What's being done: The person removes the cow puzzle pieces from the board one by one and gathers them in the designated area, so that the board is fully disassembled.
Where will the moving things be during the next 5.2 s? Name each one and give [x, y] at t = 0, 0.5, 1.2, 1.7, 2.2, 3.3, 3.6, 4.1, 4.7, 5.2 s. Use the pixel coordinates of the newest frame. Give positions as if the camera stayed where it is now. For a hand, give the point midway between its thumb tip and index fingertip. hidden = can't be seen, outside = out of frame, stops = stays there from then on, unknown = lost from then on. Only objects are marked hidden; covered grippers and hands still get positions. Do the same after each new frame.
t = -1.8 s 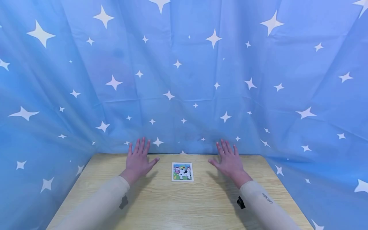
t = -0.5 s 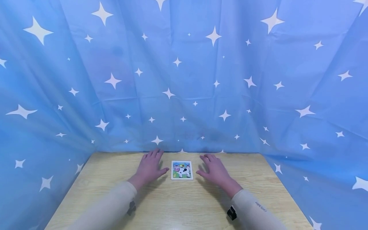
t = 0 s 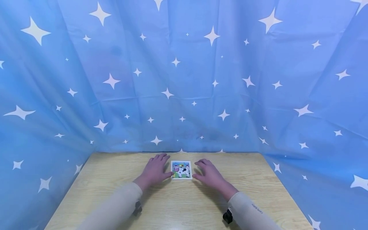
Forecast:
right hand: [198, 170] [196, 172] [193, 171] [187, 169] [182, 165] [177, 167] stops

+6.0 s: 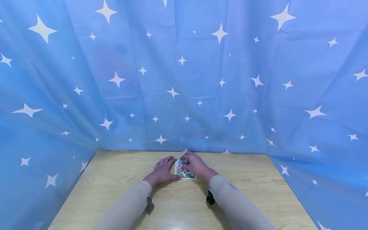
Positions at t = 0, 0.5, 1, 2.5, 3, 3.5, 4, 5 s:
blue and pink corner puzzle piece: [183, 162] [190, 161] [198, 161] [208, 165] stops
right hand: [185, 163] [194, 162] [204, 163] [214, 167] [214, 166] [211, 163] [197, 163] [186, 168]

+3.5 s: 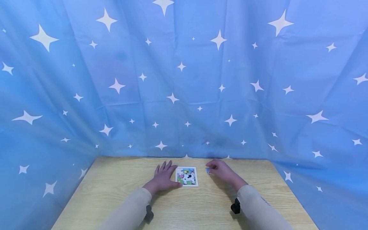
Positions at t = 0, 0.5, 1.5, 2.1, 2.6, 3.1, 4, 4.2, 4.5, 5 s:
blue, green and yellow edge puzzle piece: [187, 171] [187, 171] [186, 170] [187, 170] [186, 170] [187, 169] [188, 169] [189, 169] [191, 168] [199, 167]
right hand: [212, 169] [197, 169] [187, 174] [187, 174] [187, 173] [188, 172] [189, 170] [191, 169] [194, 170] [203, 168]

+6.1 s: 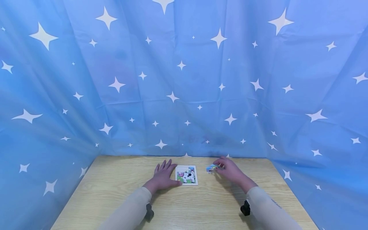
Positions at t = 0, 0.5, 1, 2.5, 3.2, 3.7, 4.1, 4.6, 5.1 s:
right hand: [219, 167] [223, 169] [222, 170] [219, 168] [196, 172] stops

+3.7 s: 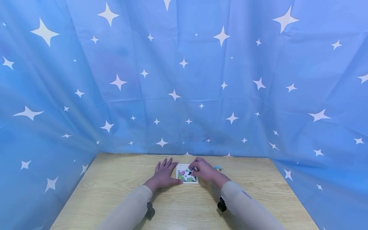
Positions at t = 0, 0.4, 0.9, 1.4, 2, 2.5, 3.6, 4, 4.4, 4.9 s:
blue and white corner puzzle piece: [194, 169] [194, 168] [193, 168] [193, 167] [193, 167] [194, 166] [202, 169] stops
right hand: [194, 172] [194, 172] [194, 172] [194, 169] [195, 168] [197, 167] [211, 168] [208, 169] [204, 171] [205, 172]

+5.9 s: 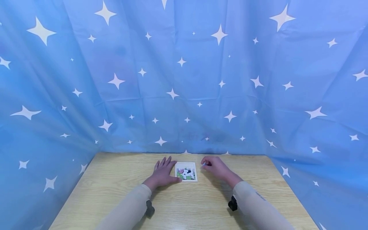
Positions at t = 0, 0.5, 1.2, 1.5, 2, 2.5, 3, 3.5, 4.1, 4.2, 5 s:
blue and white corner puzzle piece: [204, 164] [206, 164] [209, 163] [214, 162] [221, 163] [227, 163] stops
right hand: [206, 167] [209, 167] [212, 163] [216, 163] [223, 164] [230, 165] [231, 167] stops

